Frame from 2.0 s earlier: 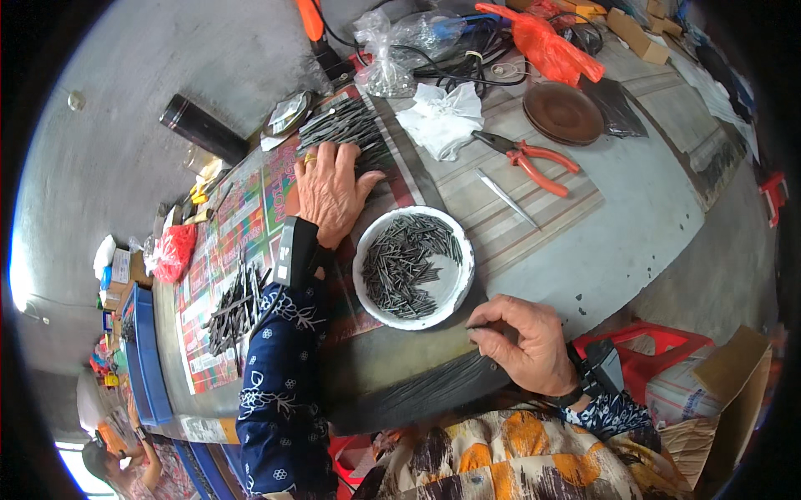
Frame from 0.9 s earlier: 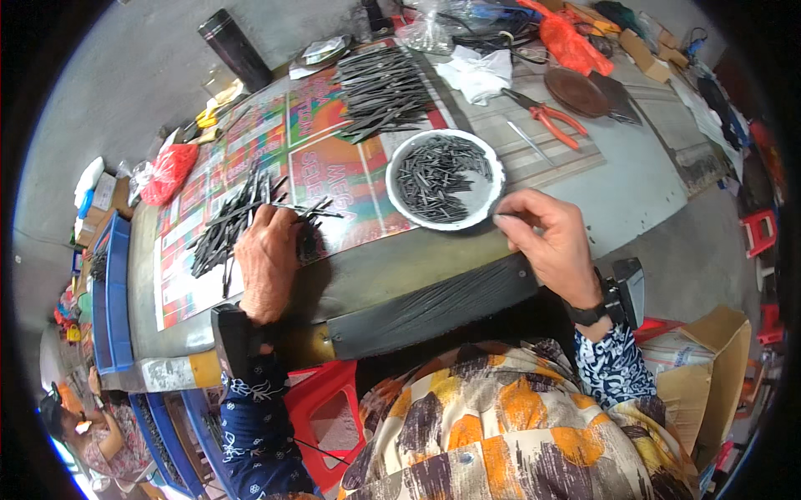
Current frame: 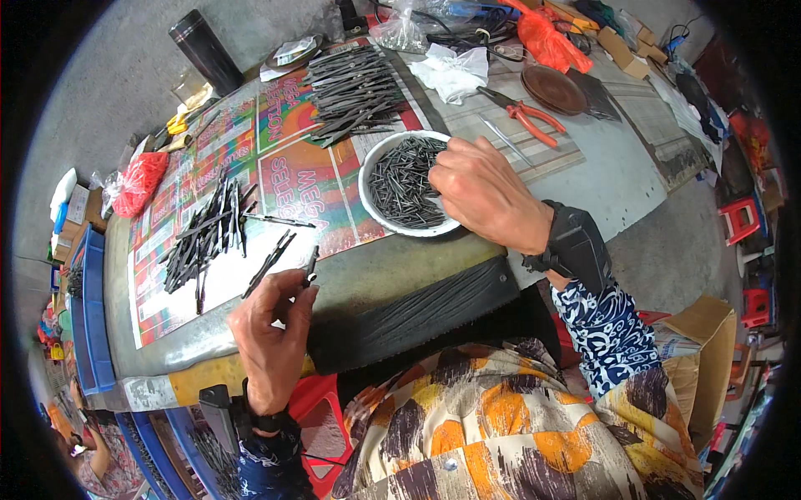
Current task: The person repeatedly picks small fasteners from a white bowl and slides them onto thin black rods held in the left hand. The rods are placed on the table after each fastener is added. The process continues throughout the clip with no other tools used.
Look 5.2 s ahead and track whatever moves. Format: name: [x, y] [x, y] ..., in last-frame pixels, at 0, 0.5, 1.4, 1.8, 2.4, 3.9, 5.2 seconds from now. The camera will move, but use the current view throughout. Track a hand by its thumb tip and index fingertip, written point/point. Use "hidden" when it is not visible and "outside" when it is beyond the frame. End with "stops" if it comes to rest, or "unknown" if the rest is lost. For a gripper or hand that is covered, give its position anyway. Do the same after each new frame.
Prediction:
bunch of thin black rods: [309, 269] [356, 291] [421, 322] [423, 319] [421, 312] [255, 269] [407, 331]
left hand: [308, 290]/[300, 282] [354, 308]/[345, 298] [413, 338]/[407, 329] [408, 333]/[408, 327] [414, 330]/[411, 319] [256, 282]/[249, 267] [408, 340]/[410, 321]
right hand: [450, 194]/[442, 185] [456, 198]/[461, 190] [440, 280]/[432, 275] [441, 277]/[434, 272] [433, 282]/[430, 279] [457, 202]/[447, 192] [435, 273]/[425, 265]

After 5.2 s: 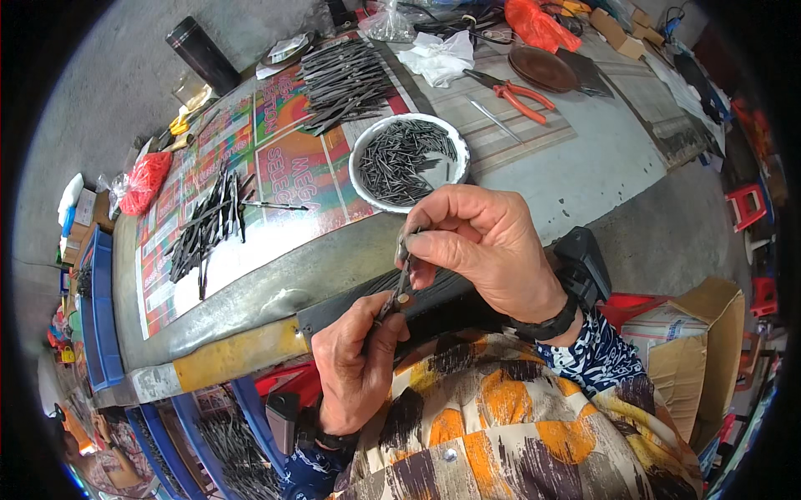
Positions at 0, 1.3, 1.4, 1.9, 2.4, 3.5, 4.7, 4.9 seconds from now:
bunch of thin black rods: [390, 304] [403, 297] [405, 292] [277, 261] [250, 231] [256, 250] [372, 333] [378, 335]
thin black rod: [275, 206] [275, 206] [275, 206] [275, 206] [275, 206] [307, 259] [407, 293] [409, 291]
left hand: [396, 316]/[397, 297] [406, 313]/[405, 294] [406, 305]/[402, 285] [290, 264]/[303, 264] [258, 230]/[252, 221] [288, 229]/[307, 238] [408, 311]/[398, 307] [408, 308]/[400, 304]
right hand: [412, 241]/[403, 235] [418, 273]/[421, 259] [428, 262]/[430, 248] [438, 184]/[444, 179] [449, 184]/[426, 165] [452, 192]/[440, 171] [419, 245]/[407, 242] [418, 250]/[412, 246]

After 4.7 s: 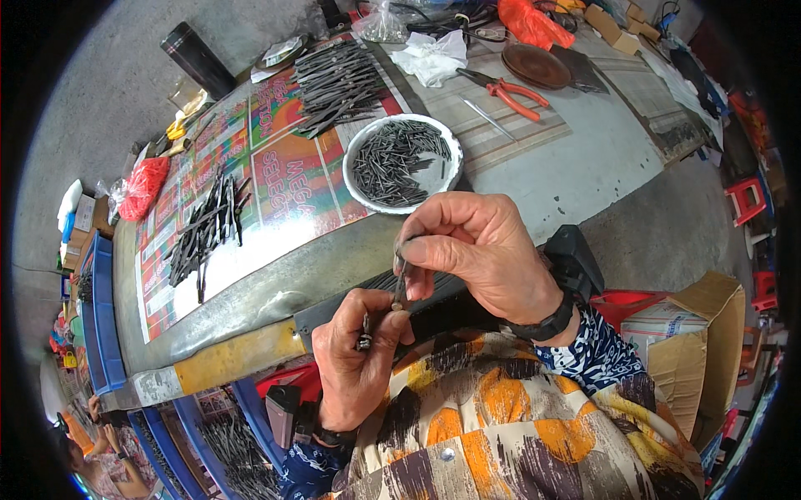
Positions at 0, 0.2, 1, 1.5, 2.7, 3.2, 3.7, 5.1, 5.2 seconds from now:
bunch of thin black rods: [365, 335] [372, 337] [389, 322] [265, 304] [205, 267] [313, 301] [357, 334] [387, 328] [382, 327]
left hand: [401, 313]/[391, 309] [401, 311]/[393, 306] [401, 313]/[397, 297] [283, 284]/[309, 293] [211, 264]/[200, 270] [350, 282]/[349, 273] [394, 306]/[394, 294] [388, 318]/[391, 293] [391, 317]/[393, 295]
right hand: [409, 248]/[397, 245] [408, 253]/[403, 249] [414, 272]/[416, 253] [449, 175]/[459, 167] [444, 187]/[446, 176] [426, 233]/[416, 213] [412, 240]/[403, 235] [412, 266]/[415, 253] [426, 252]/[428, 242]

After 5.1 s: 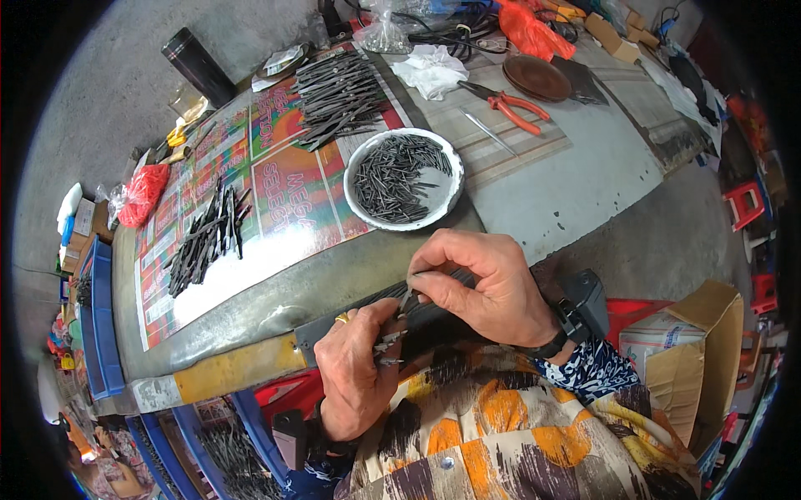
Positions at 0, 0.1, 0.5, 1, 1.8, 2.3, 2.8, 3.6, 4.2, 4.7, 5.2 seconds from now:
bunch of thin black rods: [388, 344] [383, 343] [251, 316] [220, 319] [232, 209] [244, 224] [311, 314] [356, 340] [370, 343] [313, 319] [234, 313]
left hand: [389, 334]/[392, 309] [392, 332]/[394, 312] [265, 302]/[283, 303] [247, 299]/[248, 305] [238, 214]/[218, 220] [260, 232]/[239, 237] [354, 301]/[334, 306] [402, 324]/[375, 324] [405, 328]/[381, 327] [342, 309]/[355, 302] [252, 306]/[262, 299]
right hand: [414, 285]/[416, 271] [428, 271]/[430, 260] [445, 187]/[442, 182] [445, 187]/[447, 180] [442, 191]/[433, 175] [443, 205]/[430, 183] [412, 253]/[406, 243] [401, 258]/[393, 257] [410, 277]/[407, 273] [439, 209]/[445, 201] [443, 180]/[443, 184]

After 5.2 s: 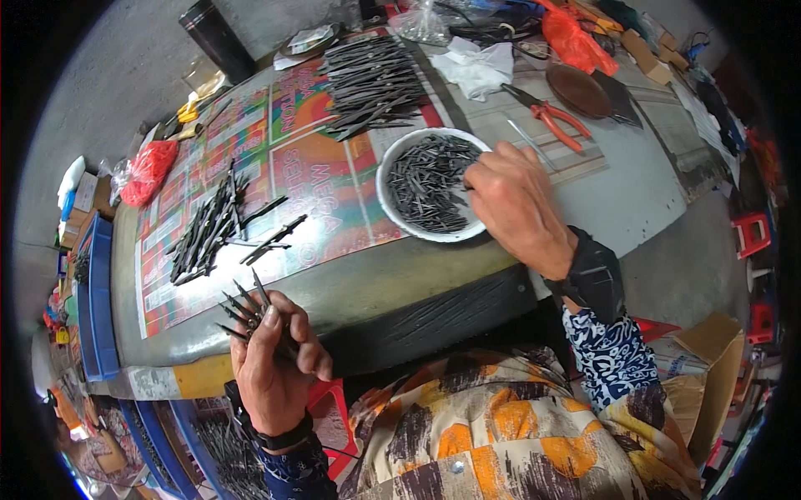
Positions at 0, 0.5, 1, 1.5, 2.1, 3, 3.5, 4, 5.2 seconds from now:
bunch of thin black rods: [250, 317] [240, 263] [274, 235] [295, 300] [374, 356] [385, 357] [402, 352] [260, 316] [272, 260]
thin black rod: [274, 239] [274, 239] [289, 225] [342, 271] [437, 327] [436, 321] [443, 319] hidden hidden
left hand: [271, 310]/[282, 303] [260, 259]/[258, 255] [266, 248]/[261, 232] [333, 291]/[330, 282] [415, 336]/[407, 334] [417, 337]/[405, 333] [418, 338]/[411, 322] [278, 301]/[285, 299] [260, 274]/[257, 251]
right hand: [481, 187]/[481, 190] [486, 195]/[488, 188] [479, 216]/[470, 197] [482, 249]/[471, 231] [458, 284]/[443, 275] [450, 289]/[443, 283] [455, 298]/[455, 283] [471, 199]/[473, 193] [485, 211]/[489, 200]

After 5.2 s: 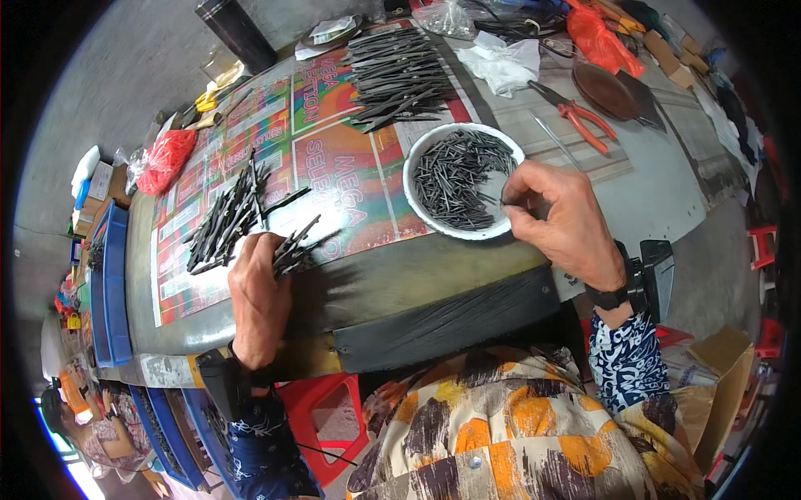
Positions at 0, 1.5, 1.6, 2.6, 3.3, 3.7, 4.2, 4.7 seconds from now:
bunch of thin black rods: [293, 251] [419, 363] [416, 363] [346, 340] [303, 306] [285, 258] [288, 203] [353, 304]
thin black rod: [288, 200] [288, 200] [288, 200] [288, 200] [288, 200] [288, 200] [335, 230] [401, 272]
left hand: [280, 265]/[278, 243] [434, 338]/[440, 320] [434, 340]/[440, 321] [391, 319]/[392, 309] [346, 284]/[342, 282] [292, 263]/[286, 240] [271, 221]/[270, 197] [392, 294]/[386, 286]
right hand: [512, 210]/[516, 199] [484, 278]/[480, 273] [484, 278]/[479, 275] [512, 221]/[516, 213] [500, 198]/[494, 189] [512, 196]/[511, 187] [508, 214]/[512, 207] [490, 257]/[478, 234]

